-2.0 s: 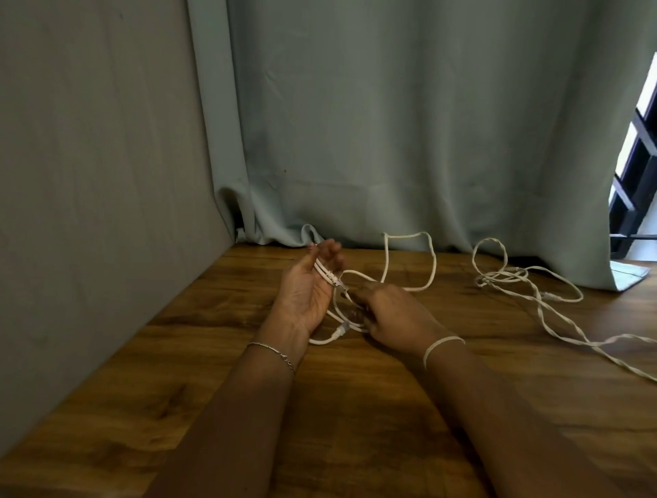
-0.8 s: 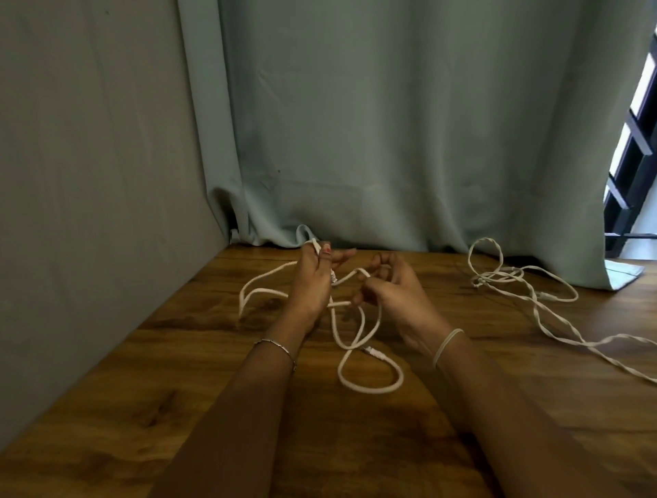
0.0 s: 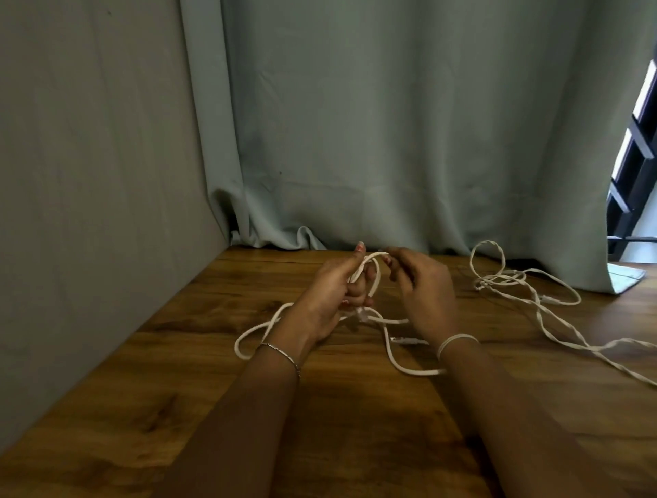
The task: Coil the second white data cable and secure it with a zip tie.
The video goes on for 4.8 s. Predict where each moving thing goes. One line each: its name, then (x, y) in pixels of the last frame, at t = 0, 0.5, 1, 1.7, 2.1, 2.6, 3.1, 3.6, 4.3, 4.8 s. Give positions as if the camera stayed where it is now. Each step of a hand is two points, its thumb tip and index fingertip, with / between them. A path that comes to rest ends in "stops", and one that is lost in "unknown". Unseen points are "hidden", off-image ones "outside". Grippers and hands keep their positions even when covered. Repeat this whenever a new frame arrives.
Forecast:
white data cable: (363, 293) (349, 275) (343, 276) (370, 266) (350, 267) (343, 268) (314, 263) (345, 284) (365, 278) (341, 257)
left hand: (363, 244)/(376, 277) (321, 234)/(351, 237) (308, 227)/(328, 230) (358, 239)/(361, 278) (342, 232)/(359, 270) (338, 232)/(349, 258) (290, 226)/(317, 230) (342, 246)/(356, 273) (358, 230)/(368, 274) (323, 223)/(354, 236)
right hand: (390, 260)/(382, 250) (373, 286)/(369, 280) (361, 268)/(356, 270) (370, 265)/(373, 264) (364, 263)/(349, 242) (359, 253)/(353, 261) (321, 299)/(330, 312) (358, 266)/(360, 265) (365, 272)/(359, 240) (363, 294)/(361, 287)

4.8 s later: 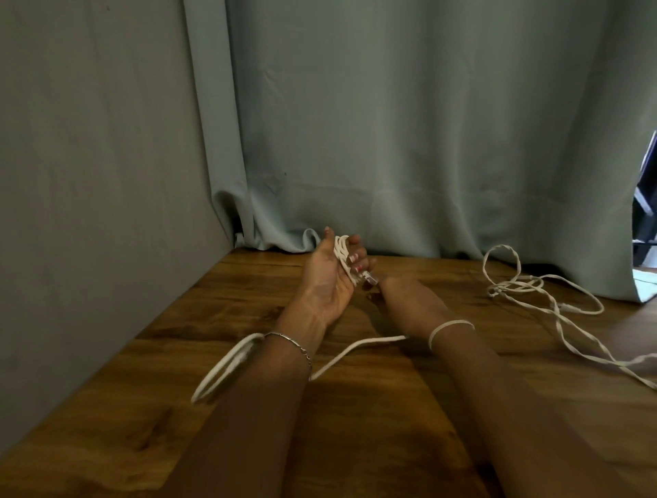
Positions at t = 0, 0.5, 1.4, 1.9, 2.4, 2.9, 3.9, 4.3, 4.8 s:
white data cable: (347, 262) (329, 263) (367, 279) (373, 278) (363, 267) (340, 263) (366, 291) (367, 290) (342, 277)
left hand: (329, 227)/(361, 240) (308, 233)/(324, 233) (374, 246)/(380, 282) (371, 235)/(389, 292) (351, 232)/(364, 259) (313, 235)/(328, 240) (373, 245)/(378, 305) (375, 250)/(371, 295) (322, 239)/(336, 256)
right hand: (370, 301)/(368, 294) (355, 290)/(338, 289) (395, 266)/(394, 257) (389, 250)/(399, 256) (381, 278)/(368, 234) (359, 336)/(358, 313) (379, 271)/(388, 271) (385, 293)/(375, 259) (375, 310)/(361, 264)

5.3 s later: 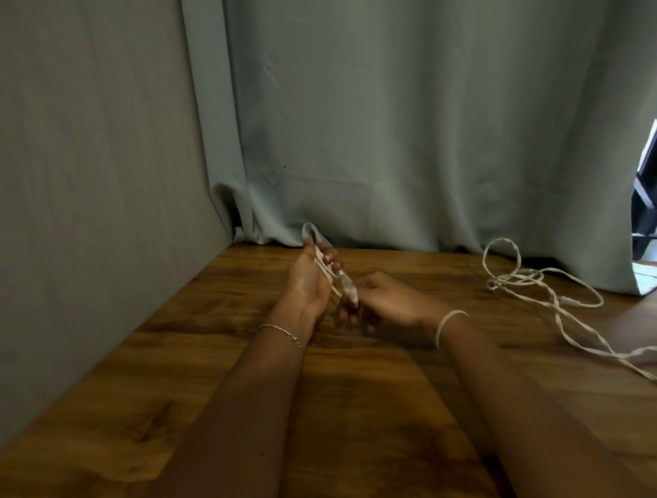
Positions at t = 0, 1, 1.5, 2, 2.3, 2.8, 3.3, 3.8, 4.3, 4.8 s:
white data cable: (330, 273) (374, 278) (368, 276) (360, 273) (361, 275) (359, 272) (365, 268) (365, 269) (366, 281) (367, 285)
left hand: (306, 235)/(325, 248) (366, 233)/(392, 291) (365, 240)/(378, 278) (351, 240)/(364, 275) (357, 244)/(366, 282) (345, 247)/(369, 267) (346, 244)/(357, 255) (343, 240)/(346, 252) (352, 255)/(359, 263) (351, 236)/(353, 264)
right hand: (337, 287)/(339, 316) (374, 249)/(371, 261) (377, 243)/(377, 240) (360, 275)/(353, 254) (359, 279)/(357, 258) (356, 272)/(355, 253) (363, 267)/(360, 257) (364, 270)/(355, 255) (361, 294)/(355, 269) (360, 300)/(357, 266)

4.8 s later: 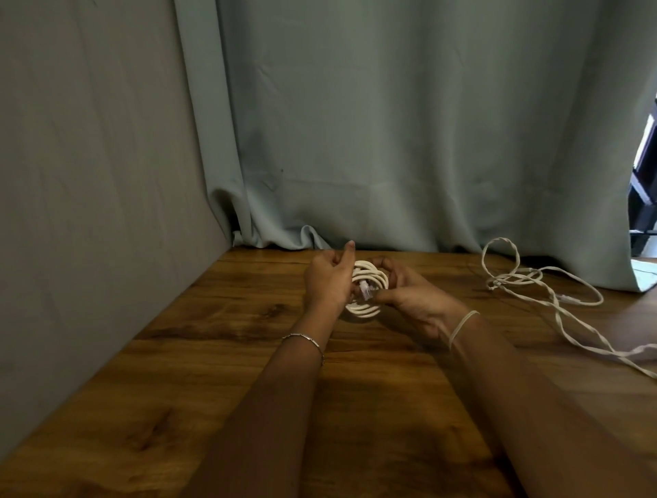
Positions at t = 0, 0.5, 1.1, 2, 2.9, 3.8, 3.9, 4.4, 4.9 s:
white data cable: (366, 287) (358, 281) (368, 273) (382, 283) (381, 285) (375, 279) (373, 277) stops
left hand: (349, 239)/(352, 266) (352, 232)/(355, 264) (366, 248)/(365, 251) (381, 260)/(377, 253) (361, 272)/(355, 269) (349, 275)/(349, 270) (354, 278)/(353, 271) (372, 273)/(369, 272) (375, 270)/(375, 275)
right hand: (359, 303)/(356, 269) (363, 266)/(361, 261) (386, 248)/(387, 248) (401, 245)/(404, 241) (388, 272)/(382, 259) (381, 266)/(375, 253) stops

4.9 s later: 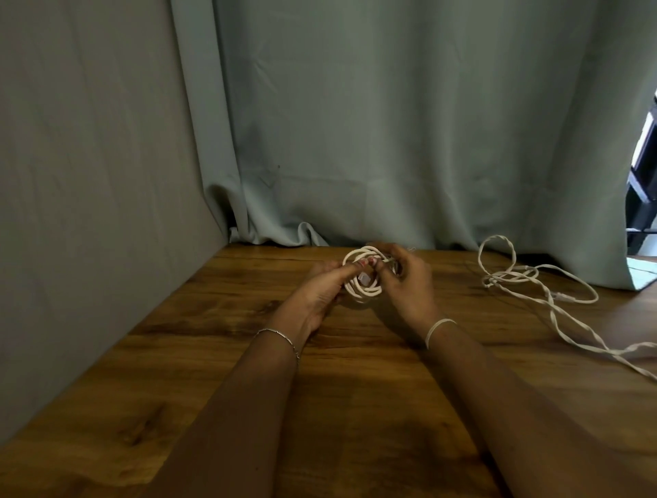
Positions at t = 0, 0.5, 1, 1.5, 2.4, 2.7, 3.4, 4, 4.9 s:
white data cable: (365, 271) (369, 265) (371, 277) (374, 272) (368, 286) (366, 290) (372, 288) (398, 303) (536, 349)
left hand: (370, 267)/(370, 272) (389, 289)/(370, 260) (369, 259)/(371, 265) (362, 248)/(366, 261) (386, 297)/(380, 277) (365, 297)/(370, 281) (363, 265)/(376, 275) (390, 281)/(404, 287) (513, 306)/(532, 325)
right hand: (375, 259)/(369, 245) (387, 258)/(375, 238) (380, 268)/(373, 252) (384, 263)/(374, 243) (375, 275)/(365, 266) (369, 281)/(363, 267) (390, 264)/(390, 247) (426, 269)/(421, 242) (584, 300)/(561, 279)

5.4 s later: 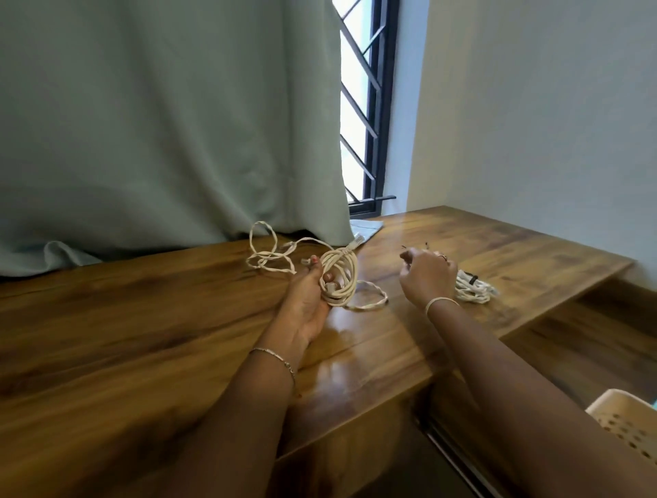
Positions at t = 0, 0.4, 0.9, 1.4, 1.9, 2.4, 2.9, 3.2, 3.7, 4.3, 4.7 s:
white data cable: (339, 275) (342, 275) (328, 271) (302, 270) (174, 285) (82, 297) (90, 295) (100, 300) (109, 304) (86, 310) (85, 315)
black zip tie: (404, 247) (404, 249) (388, 260) (354, 236) (220, 255) (91, 298) (91, 304) (92, 305) (79, 292) (56, 307) (32, 292)
left hand: (318, 259)/(338, 263) (326, 259)/(346, 260) (312, 256)/(331, 257) (280, 262)/(300, 256) (140, 278)/(170, 274) (40, 288)/(72, 284) (60, 284)/(74, 277) (69, 285)/(77, 277) (94, 288)/(97, 278) (65, 291)/(55, 287) (67, 293)/(59, 288)
right hand: (409, 262)/(403, 254) (397, 261)/(404, 262) (412, 257)/(406, 255) (364, 243)/(366, 240) (241, 262)/(243, 260) (120, 304)/(123, 304) (127, 309)/(133, 310) (120, 307)/(130, 312) (106, 305)/(118, 299) (78, 354)/(91, 322) (95, 293)/(94, 285)

